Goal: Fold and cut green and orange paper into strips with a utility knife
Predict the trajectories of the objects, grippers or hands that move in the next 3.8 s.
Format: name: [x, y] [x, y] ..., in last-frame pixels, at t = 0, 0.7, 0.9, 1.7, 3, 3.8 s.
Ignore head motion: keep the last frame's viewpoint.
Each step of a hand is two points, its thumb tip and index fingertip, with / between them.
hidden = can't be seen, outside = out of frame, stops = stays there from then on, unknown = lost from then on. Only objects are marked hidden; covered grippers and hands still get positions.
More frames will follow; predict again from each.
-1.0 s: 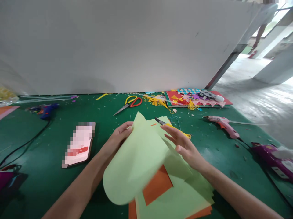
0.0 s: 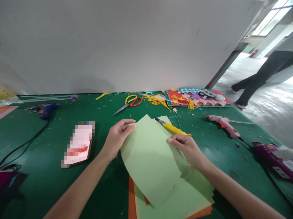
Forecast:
light green paper sheet: [151, 158] [156, 145] [155, 153] [153, 173] [157, 182] [158, 182]
left hand: [136, 126]/[136, 122] [143, 132]/[149, 130] [139, 129]/[151, 130] [157, 150]/[161, 146] [168, 171]/[174, 162] [167, 163]/[173, 165]
right hand: [167, 139]/[171, 147] [172, 137]/[166, 135] [171, 148]/[159, 134] [167, 146]/[167, 127] [160, 149]/[162, 153] [159, 149]/[163, 153]

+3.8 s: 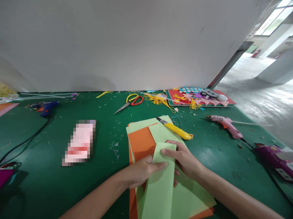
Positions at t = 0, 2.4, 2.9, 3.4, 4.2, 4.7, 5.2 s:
light green paper sheet: [160, 182] [162, 182] [161, 182] [158, 174] [157, 174] [157, 169] [157, 166]
left hand: [170, 164]/[175, 165] [168, 159]/[171, 164] [164, 155]/[168, 163] [153, 141]/[158, 145] [154, 140]/[161, 144] [156, 141]/[162, 143] [161, 149]/[163, 147]
right hand: [161, 149]/[165, 153] [162, 145]/[163, 148] [162, 146]/[163, 149] [162, 146]/[159, 158] [159, 153]/[162, 168] [160, 153]/[161, 167] [161, 149]/[159, 161]

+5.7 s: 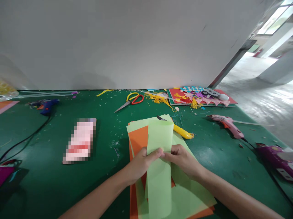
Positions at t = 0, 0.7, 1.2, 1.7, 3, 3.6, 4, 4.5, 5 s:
light green paper sheet: [159, 164] [159, 165] [159, 165] [160, 165] [150, 151] [147, 147] [157, 147] [165, 135] [166, 133]
left hand: [164, 148]/[167, 146] [163, 148]/[166, 153] [164, 149]/[168, 146] [164, 149]/[168, 146] [145, 133]/[159, 135] [143, 129]/[156, 134] [157, 141]/[165, 144] [163, 149]/[163, 163] [165, 152]/[160, 172]
right hand: [160, 154]/[159, 163] [161, 154]/[157, 162] [161, 153]/[155, 159] [160, 155]/[155, 158] [158, 167]/[161, 181] [158, 172]/[169, 188] [158, 166]/[158, 173] [163, 148]/[166, 160] [164, 146]/[164, 158]

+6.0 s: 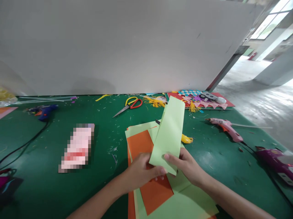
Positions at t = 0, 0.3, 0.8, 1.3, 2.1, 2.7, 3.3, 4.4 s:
light green paper sheet: [169, 136] [174, 133] [176, 136] [177, 139] [188, 157] [166, 141] [165, 142] [166, 166]
left hand: [167, 169]/[165, 170] [165, 164]/[165, 171] [163, 164]/[163, 171] [168, 169]/[170, 173] [162, 171]/[164, 176] [159, 167]/[164, 174] [160, 167]/[164, 173] [142, 147]/[171, 162]
right hand: [163, 156]/[163, 165] [163, 158]/[162, 166] [165, 161]/[161, 167] [161, 163]/[164, 178] [163, 170]/[170, 182] [162, 159]/[170, 171] [177, 137]/[181, 145] [173, 144]/[167, 141]

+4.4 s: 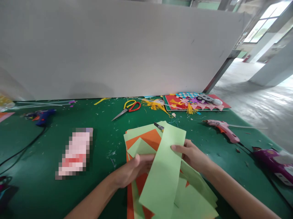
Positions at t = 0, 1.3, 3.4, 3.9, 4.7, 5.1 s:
light green paper sheet: [165, 169] [160, 194] [158, 188] [156, 187] [155, 185] [152, 178]
left hand: [139, 151]/[169, 165] [166, 174]/[162, 184] unknown
right hand: [170, 147]/[165, 144] [164, 170]/[166, 174] [164, 157]/[171, 169] [161, 159]/[171, 170] [160, 165]/[169, 170] [160, 165]/[167, 172]

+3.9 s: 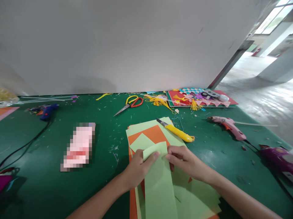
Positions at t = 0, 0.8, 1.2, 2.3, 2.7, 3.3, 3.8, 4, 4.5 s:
light green paper sheet: [159, 182] [158, 180] [155, 174] [154, 171] [147, 163] [129, 130] [173, 173] [165, 176] [164, 186]
left hand: [159, 151]/[160, 158] [155, 146]/[157, 152] [145, 136]/[146, 133] [142, 134]/[144, 131] [135, 129]/[135, 126] [113, 125]/[116, 119] [161, 167]/[175, 160] [146, 143]/[150, 136] [159, 154]/[159, 162]
right hand: [164, 155]/[174, 165] [163, 160]/[172, 166] [163, 161]/[170, 168] [166, 169]/[170, 170] [170, 174]/[171, 174] [169, 162]/[171, 170] [169, 143]/[167, 148] [166, 148]/[164, 155] [167, 150]/[170, 153]

